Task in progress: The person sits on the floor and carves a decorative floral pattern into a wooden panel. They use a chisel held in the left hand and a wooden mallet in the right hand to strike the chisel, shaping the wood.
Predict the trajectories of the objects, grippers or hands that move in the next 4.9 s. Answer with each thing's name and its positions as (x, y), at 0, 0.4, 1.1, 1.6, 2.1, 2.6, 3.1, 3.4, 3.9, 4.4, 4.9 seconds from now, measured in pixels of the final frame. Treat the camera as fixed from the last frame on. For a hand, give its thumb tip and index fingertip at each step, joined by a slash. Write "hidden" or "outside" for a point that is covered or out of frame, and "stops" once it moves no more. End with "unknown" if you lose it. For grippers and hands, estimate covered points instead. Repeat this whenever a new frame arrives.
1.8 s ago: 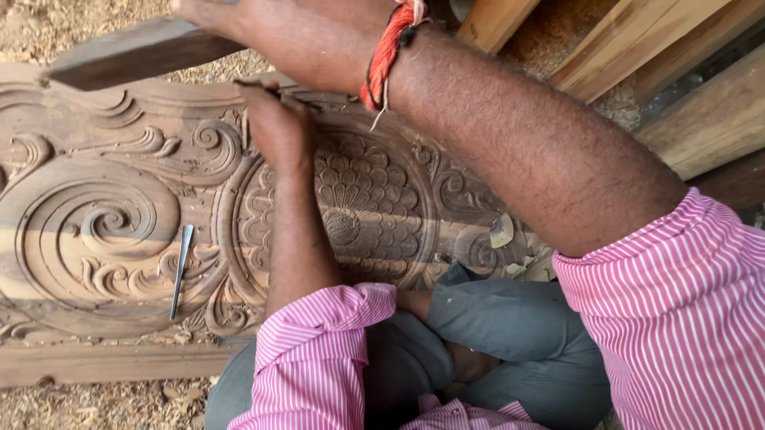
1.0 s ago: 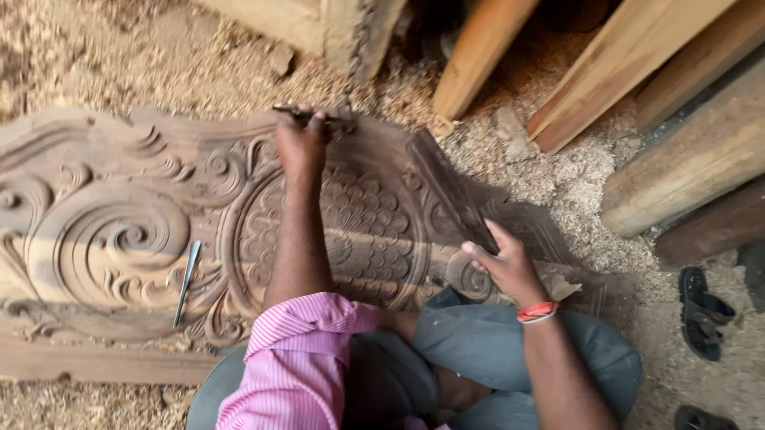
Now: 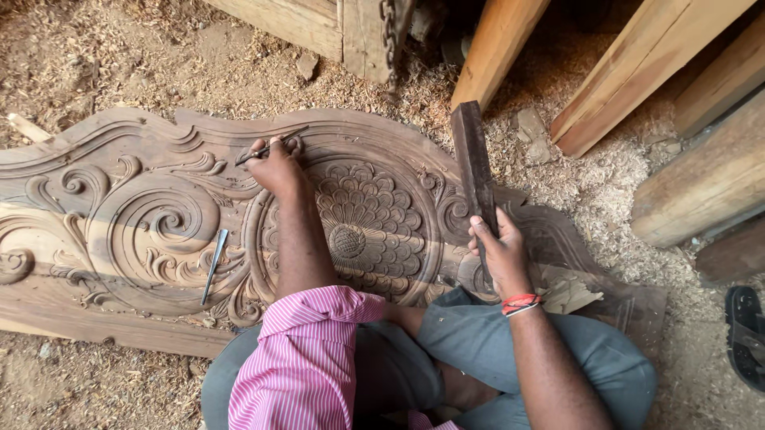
dark wooden bar mallet: (477, 185) (481, 187) (337, 103) (232, 89) (224, 69) (252, 90) (420, 169) (501, 179) (517, 168) (499, 187) (466, 181)
thin steel carving chisel: (271, 145) (283, 145) (291, 134) (283, 122) (293, 121) (297, 120) (284, 123) (408, 133) (432, 148) (424, 153) (421, 152)
left hand: (277, 141)/(264, 140) (287, 138)/(272, 139) (297, 133)/(271, 132) (298, 122)/(275, 120) (301, 122)/(286, 117) (301, 119)/(280, 112) (294, 116)/(287, 113) (413, 132)/(405, 124) (454, 152)/(443, 162) (448, 148)/(435, 162) (442, 142)/(431, 157)
right hand: (474, 219)/(473, 212) (475, 217)/(474, 212) (361, 159)/(371, 112) (256, 76)/(239, 65) (250, 67)/(234, 50) (259, 76)/(241, 54) (425, 201)/(424, 178) (492, 199)/(490, 193) (512, 181)/(505, 171) (472, 202)/(483, 193) (447, 198)/(465, 177)

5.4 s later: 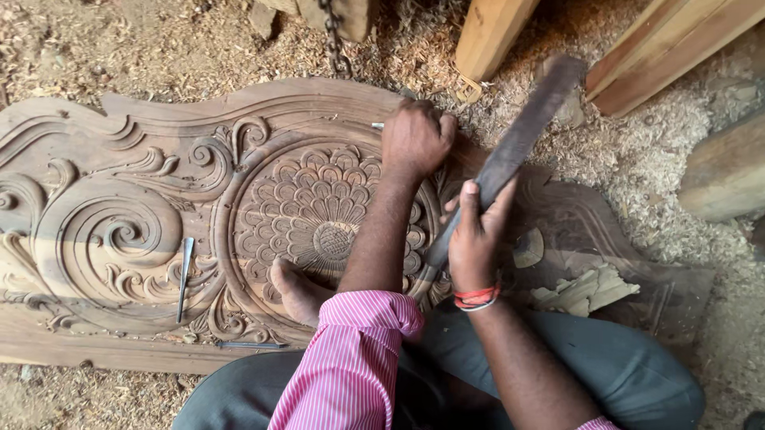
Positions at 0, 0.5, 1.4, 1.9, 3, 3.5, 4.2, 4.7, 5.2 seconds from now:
dark wooden bar mallet: (503, 165) (513, 156) (482, 152) (473, 150) (474, 141) (514, 141) (502, 139) (481, 139) (464, 138)
thin steel carving chisel: (416, 125) (429, 134) (412, 127) (407, 127) (411, 123) (413, 121) (409, 119) (405, 119) (403, 121)
left hand: (441, 109)/(431, 127) (455, 118)/(444, 132) (436, 103)/(432, 122) (430, 105)/(427, 125) (430, 102)/(427, 122) (432, 100)/(427, 122) (427, 95)/(422, 114) stops
right hand: (464, 189)/(503, 166) (480, 178)/(496, 158) (460, 185)/(503, 155) (449, 184)/(482, 149) (441, 182)/(487, 143) (462, 179)/(514, 151) (458, 180)/(504, 148) (463, 180)/(515, 150) (451, 185)/(497, 149)

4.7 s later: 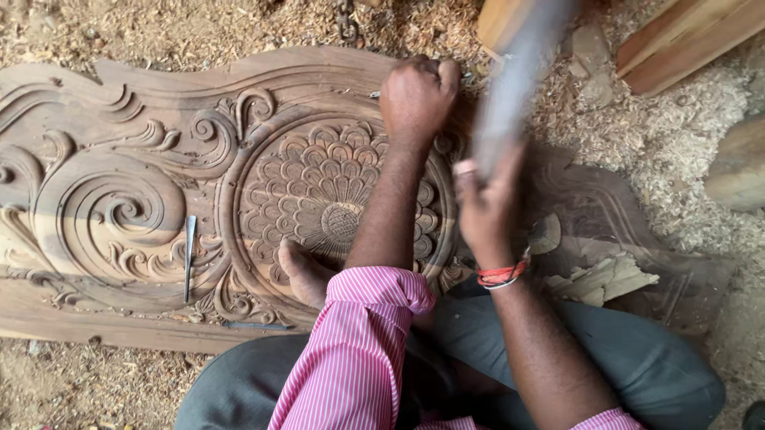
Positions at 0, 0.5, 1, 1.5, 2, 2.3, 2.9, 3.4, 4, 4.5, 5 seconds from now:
dark wooden bar mallet: (502, 117) (484, 116) (520, 120) (524, 112) (478, 106) (515, 105) (479, 105) (519, 89) (515, 91) (480, 88) (523, 89)
thin steel carving chisel: (418, 91) (417, 93) (418, 88) (412, 86) (413, 87) (417, 83) (414, 77) (412, 78) (421, 72) (410, 72) (413, 71)
left hand: (439, 61)/(433, 84) (441, 63)/(432, 89) (437, 60)/(429, 82) (438, 58)/(431, 82) (439, 55)/(432, 79) (434, 54)/(431, 81) (429, 44)/(425, 73) (446, 41)/(438, 70) (445, 29)/(444, 61) (436, 29)/(434, 63) (431, 30)/(431, 58)
right hand: (480, 161)/(538, 131) (466, 166)/(518, 129) (473, 164)/(522, 127) (480, 154)/(529, 116) (459, 164)/(501, 120) (472, 160)/(525, 121) (450, 162)/(492, 116) (475, 128)/(505, 97) (465, 139)/(511, 95) (450, 147)/(489, 103) (469, 133)/(515, 104)

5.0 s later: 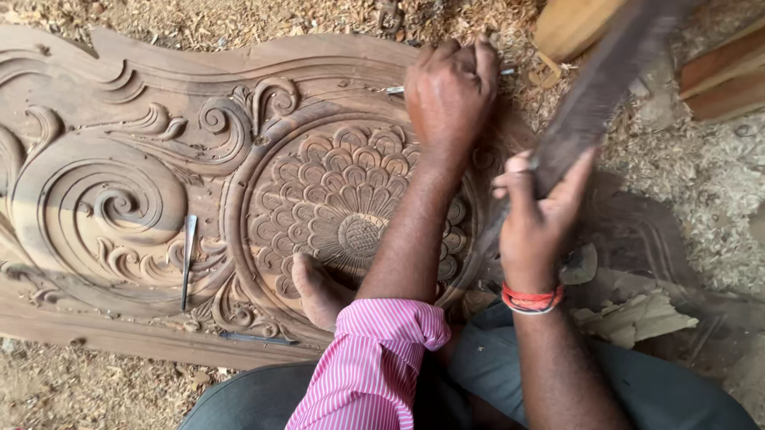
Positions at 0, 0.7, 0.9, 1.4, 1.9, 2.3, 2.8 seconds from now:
dark wooden bar mallet: (578, 119) (562, 120) (516, 117) (550, 121) (559, 119) (514, 111) (510, 109)
thin steel carving chisel: (449, 81) (445, 77) (440, 79) (438, 77) (433, 75) (425, 73) (421, 67)
left hand: (478, 38)/(470, 68) (472, 34)/(464, 70) (472, 31)/(468, 71) (464, 31)/(459, 66) (456, 30)/(453, 66) (444, 26)/(444, 63) (444, 20)/(443, 58)
right hand: (511, 162)/(564, 134) (509, 163)/(563, 123) (499, 170)/(560, 121) (501, 170)/(542, 135) (504, 166)/(566, 121) (490, 165)/(540, 119) (482, 164)/(531, 109)

